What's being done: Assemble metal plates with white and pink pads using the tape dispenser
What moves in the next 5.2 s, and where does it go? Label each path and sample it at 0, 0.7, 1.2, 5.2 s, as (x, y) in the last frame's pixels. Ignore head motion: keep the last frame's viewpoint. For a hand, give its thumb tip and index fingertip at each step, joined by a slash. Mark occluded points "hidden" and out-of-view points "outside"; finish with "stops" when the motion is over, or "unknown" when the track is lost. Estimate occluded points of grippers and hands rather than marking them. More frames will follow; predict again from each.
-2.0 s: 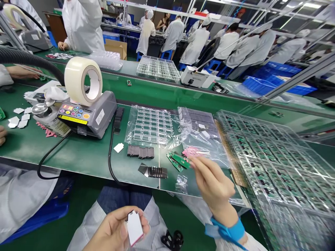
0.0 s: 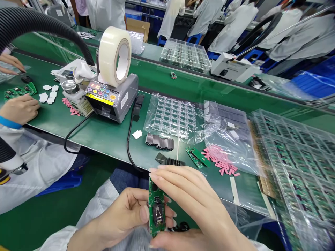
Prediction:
right hand: (150, 250)/(151, 177) (149, 244)/(156, 177) (148, 235)/(158, 175) (199, 195)/(193, 181)

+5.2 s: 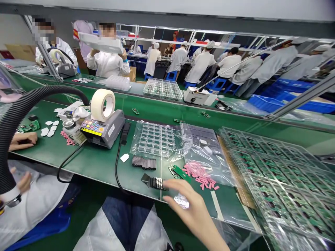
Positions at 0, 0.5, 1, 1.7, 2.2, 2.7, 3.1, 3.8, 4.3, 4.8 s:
dark reflective rectangular plate: (165, 185) (174, 188) (165, 201) (150, 228) (151, 227) (153, 227) (152, 232) (143, 211) (144, 213) (159, 233)
right hand: (167, 205)/(163, 193) (167, 190)/(168, 182) (168, 195)/(168, 200) (164, 220)/(160, 228) (163, 217)/(160, 225) (164, 219)/(160, 226) (164, 219)/(161, 228) (183, 199)/(186, 205) (175, 213)/(174, 199) (155, 250)/(158, 225)

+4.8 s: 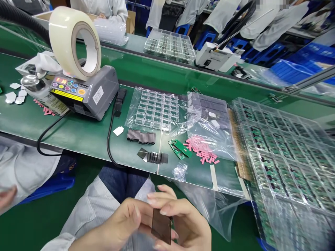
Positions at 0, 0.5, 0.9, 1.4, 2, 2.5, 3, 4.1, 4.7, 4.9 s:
dark reflective rectangular plate: (161, 226) (156, 224) (159, 223) (164, 228) (151, 185) (150, 193) (152, 189) hidden hidden hidden
left hand: (141, 207)/(171, 223) (158, 233)/(168, 210) (166, 237)/(174, 206) (173, 243)/(178, 224) (153, 188)/(155, 175) (154, 211)/(145, 159) (146, 188)/(158, 172) (184, 128)/(185, 123) (187, 123)/(189, 119) (187, 124)/(187, 120)
right hand: (155, 243)/(160, 213) (173, 209)/(172, 221) (172, 209)/(169, 220) (169, 206)/(170, 216) (183, 170)/(183, 169) (153, 209)/(156, 182) (148, 196)/(150, 182) (205, 102)/(196, 103) (199, 106)/(192, 106) (199, 106)/(192, 106)

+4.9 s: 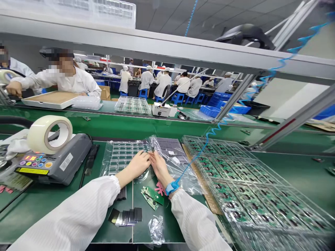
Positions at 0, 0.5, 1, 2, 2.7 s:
left hand: (149, 166)/(149, 163) (148, 165)/(148, 164) outside/(73, 224) outside outside
right hand: (154, 150)/(150, 150) (153, 150)/(150, 151) (156, 136)/(151, 142) outside outside

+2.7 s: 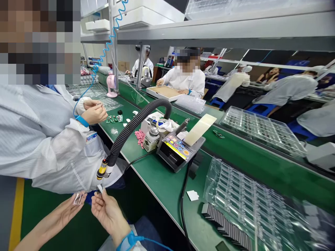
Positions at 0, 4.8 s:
dark reflective rectangular plate: (100, 188) outside
clear plastic frame: (79, 199) outside
left hand: (77, 195)/(83, 192) outside
right hand: (103, 184)/(95, 195) outside

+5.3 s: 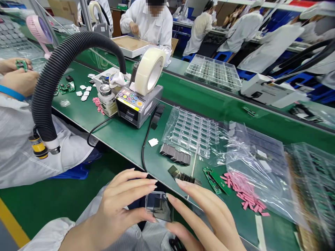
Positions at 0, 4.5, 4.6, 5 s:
dark reflective rectangular plate: (156, 204) hidden hidden (155, 227)
clear plastic frame: (159, 208) hidden hidden (157, 228)

